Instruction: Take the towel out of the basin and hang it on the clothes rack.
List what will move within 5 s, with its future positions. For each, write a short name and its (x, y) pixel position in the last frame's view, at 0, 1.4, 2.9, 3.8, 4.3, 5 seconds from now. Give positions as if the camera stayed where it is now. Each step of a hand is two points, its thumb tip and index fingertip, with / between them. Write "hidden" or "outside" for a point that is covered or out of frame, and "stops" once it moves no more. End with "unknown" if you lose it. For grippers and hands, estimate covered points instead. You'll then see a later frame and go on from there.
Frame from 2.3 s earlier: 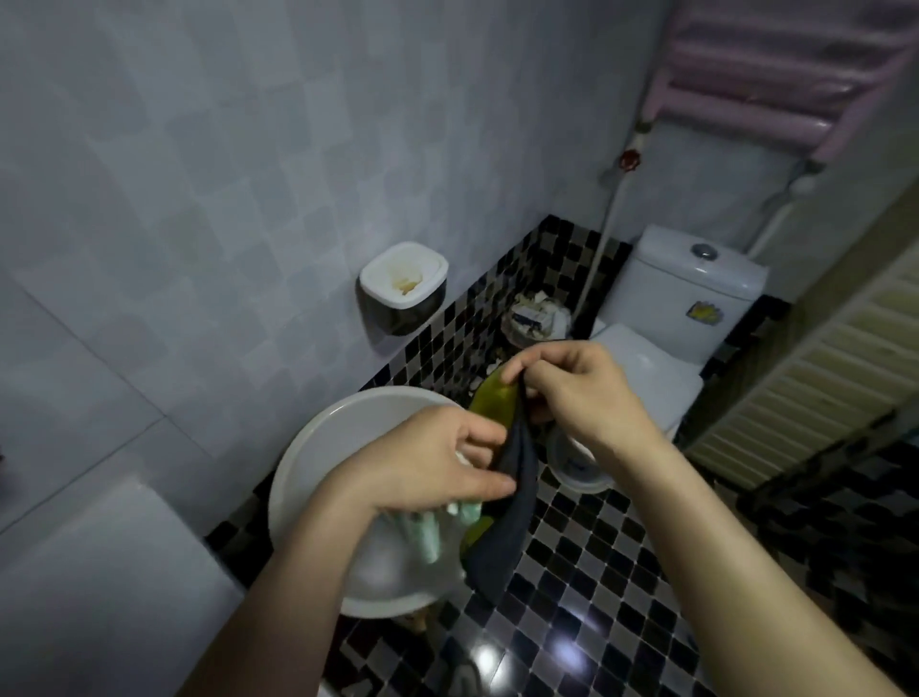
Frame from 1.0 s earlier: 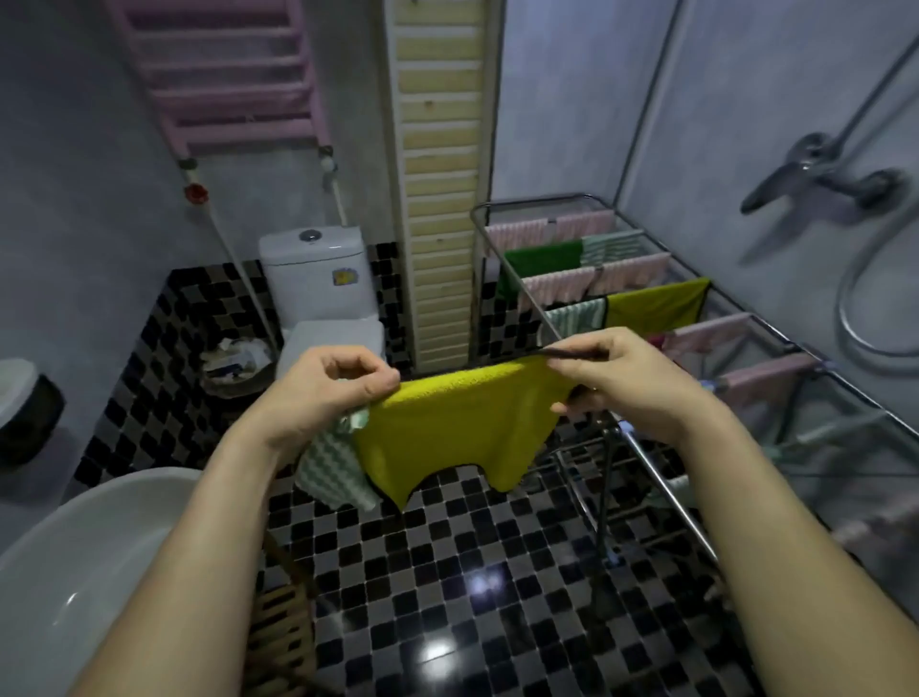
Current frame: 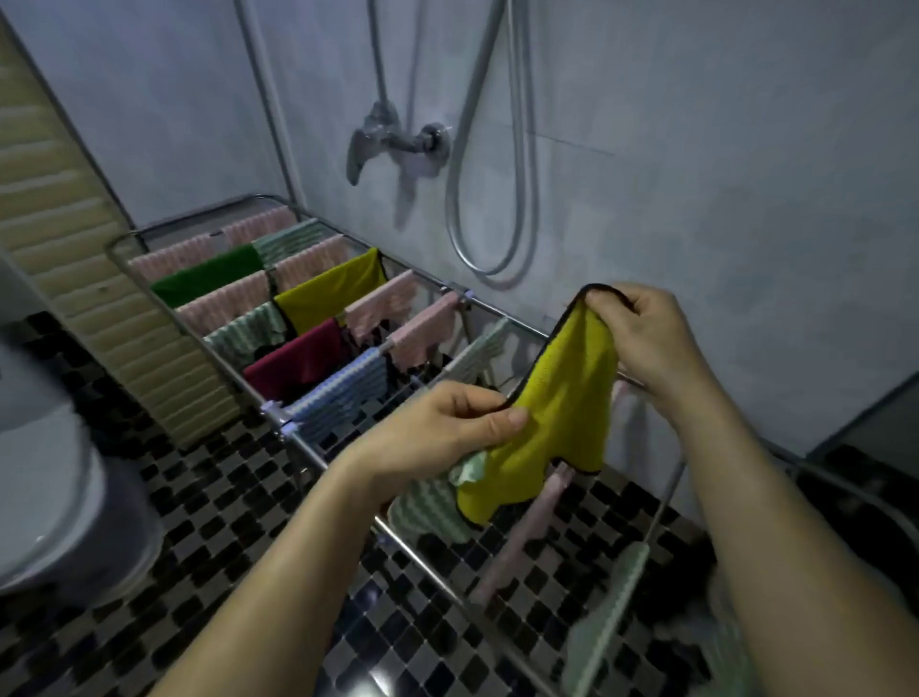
yellow towel with dark gray backing: (553, 410) (675, 488) (679, 483) stops
left hand: (532, 417)/(503, 452) (635, 416)/(626, 413) (643, 521)/(628, 516) (642, 503)/(635, 501) (655, 519)/(638, 531) (665, 524)/(652, 521)
right hand: (585, 288)/(590, 325) (769, 459)/(751, 466) (704, 422)/(697, 438) (709, 409)/(710, 417) (692, 430)/(698, 455) (704, 427)/(696, 447)

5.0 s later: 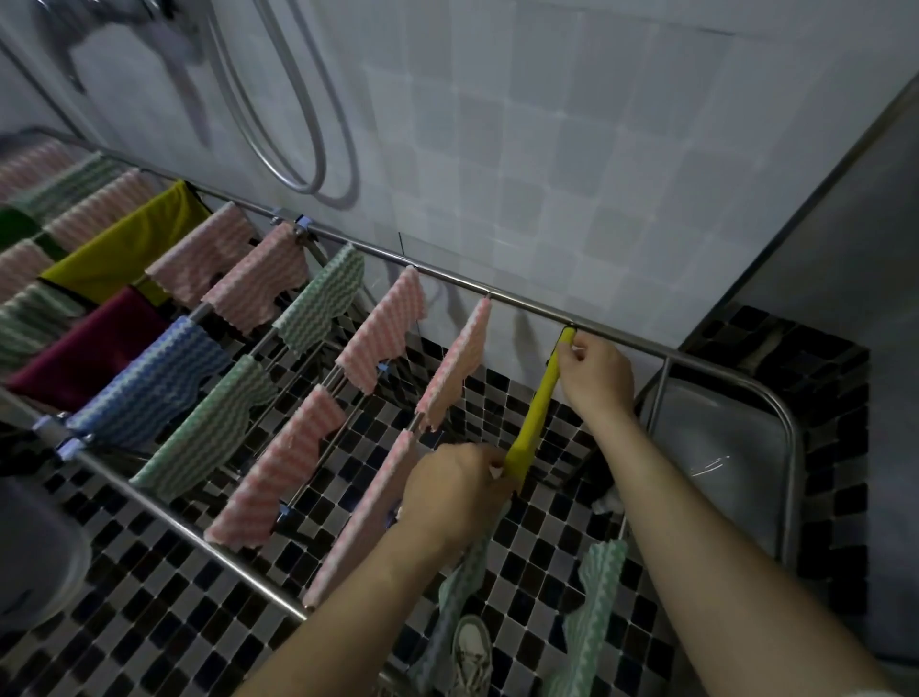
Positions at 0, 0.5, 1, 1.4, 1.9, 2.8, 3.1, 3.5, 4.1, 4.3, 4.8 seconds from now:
green and white striped towel: hidden (414, 501) (395, 576) (396, 610) (446, 613) (759, 322) (641, 454) (617, 454) (639, 428) (642, 424) (636, 443)
left hand: (519, 466)/(511, 461) (396, 427)/(421, 414) (289, 567)/(277, 540) (304, 684)/(295, 685) (536, 543)/(518, 562) (676, 293)/(684, 288) (609, 430)/(597, 467) (583, 461)/(584, 442) (650, 473)/(644, 452) (652, 476)/(642, 443) (628, 550)/(614, 522)
right hand: (567, 339)/(563, 362) (430, 477)/(411, 462) (357, 565)/(318, 576) (343, 574)/(305, 590) (507, 607)/(457, 568) (910, 300)/(866, 322) (708, 441)/(686, 485) (679, 463)/(663, 471) (670, 369)/(669, 407) (673, 359)/(669, 388) (628, 430)/(633, 428)

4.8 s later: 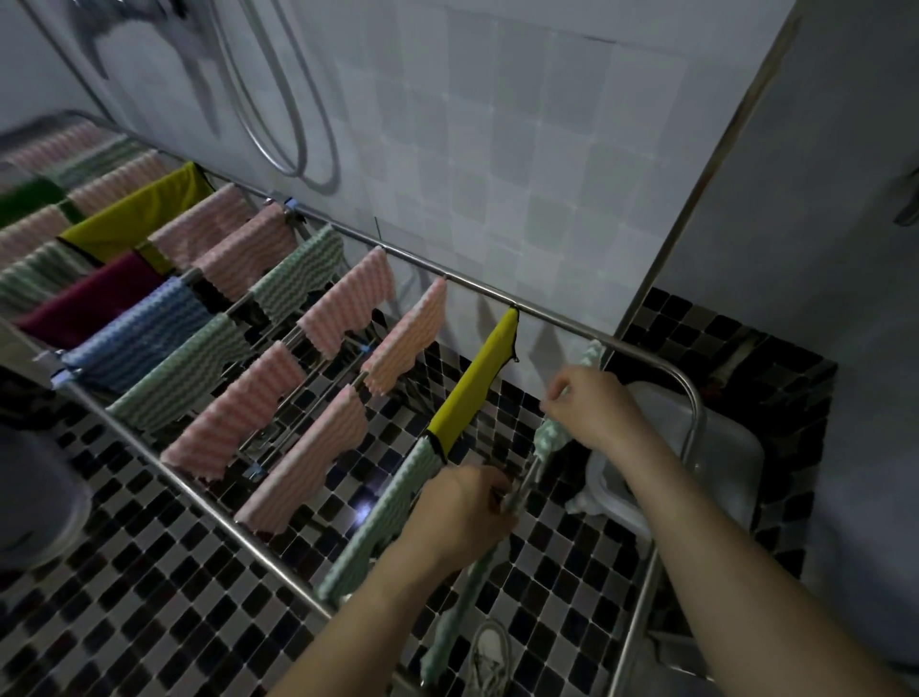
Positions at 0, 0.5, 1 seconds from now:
green and white striped towel: (560, 417) (574, 391) (574, 391)
left hand: (521, 500)/(517, 477) (447, 500)/(443, 461) (356, 545)/(372, 517)
right hand: (542, 398)/(549, 398) (522, 420)/(531, 418) (481, 532)/(483, 527)

